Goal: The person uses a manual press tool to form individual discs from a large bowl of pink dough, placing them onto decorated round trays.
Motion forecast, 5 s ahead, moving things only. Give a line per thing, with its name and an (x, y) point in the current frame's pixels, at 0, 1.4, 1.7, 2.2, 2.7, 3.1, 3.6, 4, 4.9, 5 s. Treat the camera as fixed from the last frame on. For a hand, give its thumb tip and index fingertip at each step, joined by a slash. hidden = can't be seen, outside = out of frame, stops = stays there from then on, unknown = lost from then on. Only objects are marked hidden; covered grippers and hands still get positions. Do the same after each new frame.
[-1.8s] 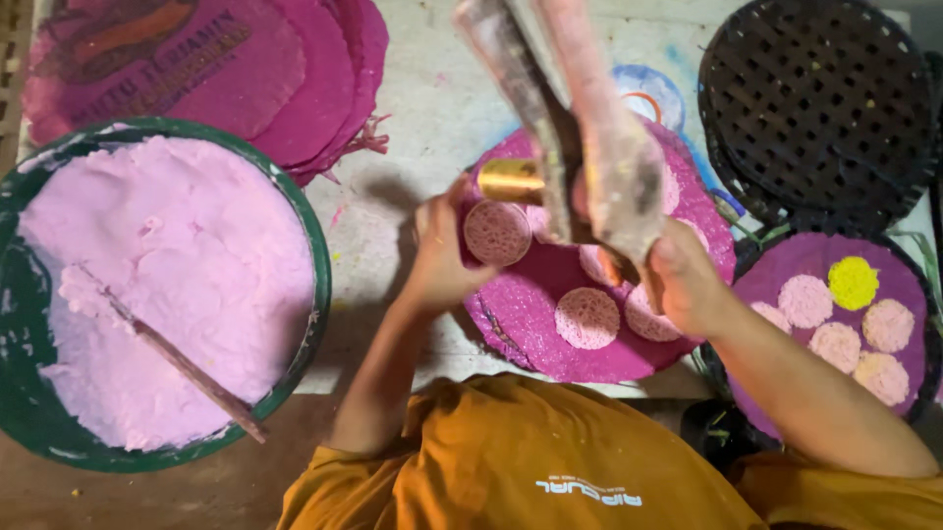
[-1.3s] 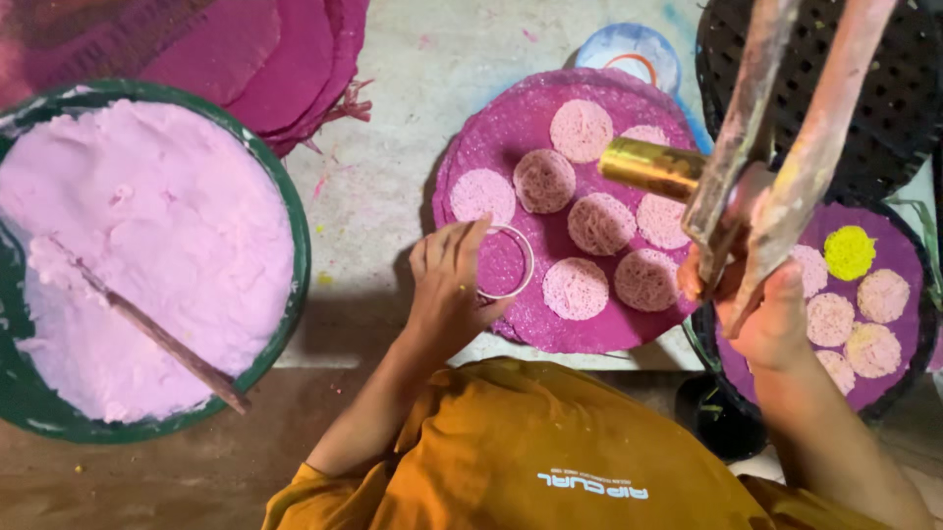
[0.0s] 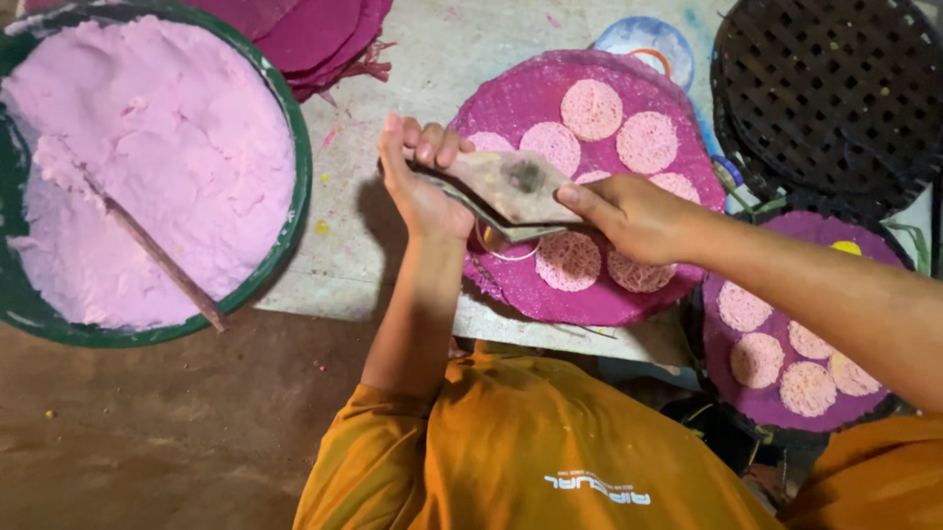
wooden dough press with brass nozzle: (508, 191) (438, 506) outside outside outside outside outside outside outside outside
wooden dough spatula: (150, 247) (150, 247) (150, 247) (150, 247) (250, 233) (132, 192) (79, 263) (6, 106) (104, 173) (61, 213)
left hand: (387, 124)/(411, 147) (464, 513)/(473, 486) outside/(297, 522) outside outside outside outside (66, 274)/outside outside outside
right hand: (563, 192)/(581, 225) (518, 526)/(523, 396) outside (78, 217)/(40, 231) (174, 232)/(183, 205) (76, 228)/(91, 222) (92, 286)/(94, 270) (11, 219)/(1, 219) (151, 218)/(115, 174) (108, 233)/(54, 185)

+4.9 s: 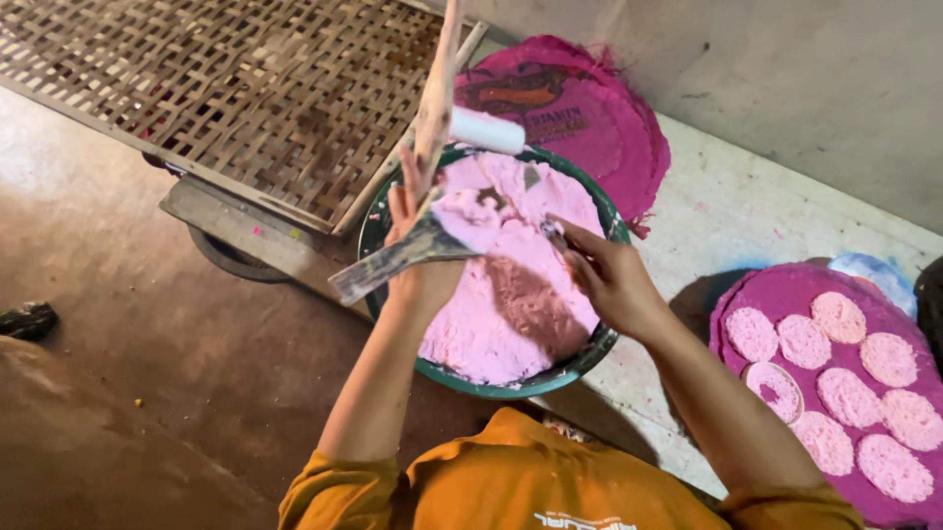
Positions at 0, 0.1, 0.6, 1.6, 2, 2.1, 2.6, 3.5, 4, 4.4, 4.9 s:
wooden dough press with brass nozzle: (430, 206) (450, 198) (477, 242) (433, 258) (447, 257) (402, 230) (407, 204) (779, 373) (870, 517) outside (882, 378)
wooden dough spatula: (557, 236) (531, 250) (625, 238) (696, 239) (620, 251) (610, 227) (523, 228) (496, 314) stops
left hand: (466, 229)/(443, 187) (468, 228)/(458, 181) (496, 263)/(476, 213) (469, 274)/(452, 223) (468, 262)/(462, 219) (435, 238)/(416, 195) (447, 229)/(426, 191) (693, 422)/(704, 377) outside (898, 340)/outside (783, 263)/(822, 287)
right hand: (561, 270)/(546, 237) (538, 271)/(527, 233) (539, 265)/(542, 264) (600, 265)/(577, 256) (547, 280)/(539, 274) (598, 250)/(563, 217) (528, 250)/(511, 214) outside outside/(888, 471) outside/(915, 480) (934, 429)/(890, 482)

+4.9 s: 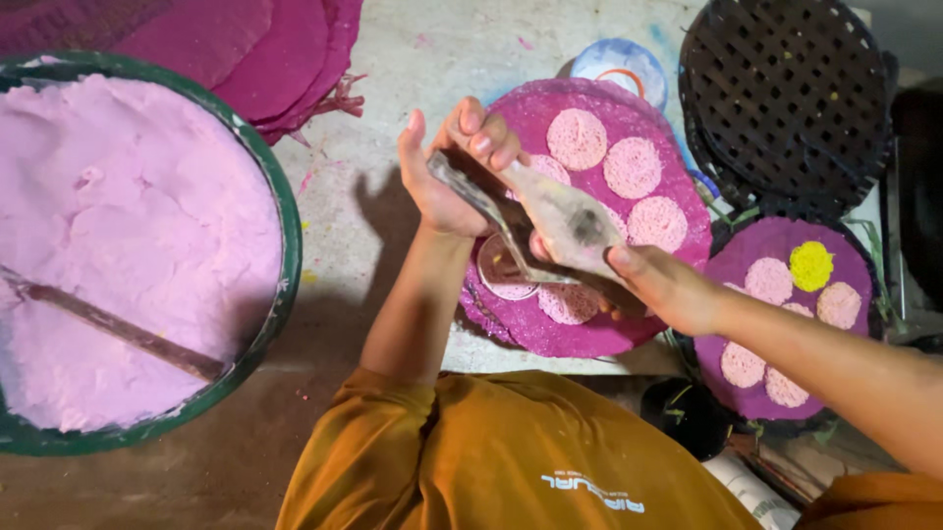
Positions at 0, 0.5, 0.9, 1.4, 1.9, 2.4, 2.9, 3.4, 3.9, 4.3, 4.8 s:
wooden dough press with brass nozzle: (553, 224) (565, 229) (644, 215) (745, 280) (726, 182) (427, 8) (411, 24) (411, 24) (411, 24) (411, 24) hidden
white ring mold: (508, 266) (508, 266) (508, 266) (507, 277) (416, 229) (380, 278) hidden hidden hidden hidden hidden
dark woven round tray: (785, 97) (785, 97) (785, 97) (785, 97) (785, 97) (785, 97) (785, 97) (785, 97) (810, 65) outside outside
left hand: (415, 120)/(466, 137) (460, 155)/(489, 145) (490, 282)/(510, 252) (512, 306)/(518, 232) (445, 270)/(389, 190) (406, 302)/(346, 242) (442, 182)/(446, 163) (449, 155)/(450, 133) (488, 136)/(487, 106) (592, 46)/(604, 40) (450, 140)/(448, 94)
right hand: (623, 250)/(612, 306) (651, 269)/(611, 303) (702, 295)/(630, 250) (769, 369)/(690, 287) (754, 273)/(686, 208) (424, 60)/(451, 42) (526, 106)/(548, 60) (791, 127)/(775, 131) (808, 120)/(802, 114) (770, 168)/(768, 138) (661, 163)/(680, 158)

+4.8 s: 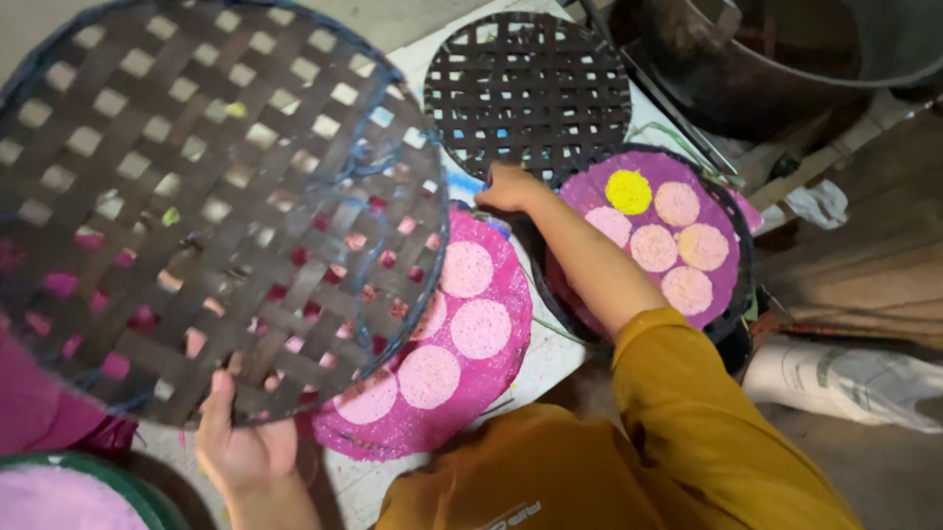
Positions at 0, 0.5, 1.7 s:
dark woven round tray: (221, 206) (251, 191) (338, 158)
small dark spacer cup: hidden (605, 154) (570, 141)
left hand: (216, 382)/(200, 339) (233, 352)/(217, 305) (291, 311)/(279, 255)
right hand: (472, 200)/(488, 181) (586, 173)/(609, 140) (589, 317)/(595, 267)

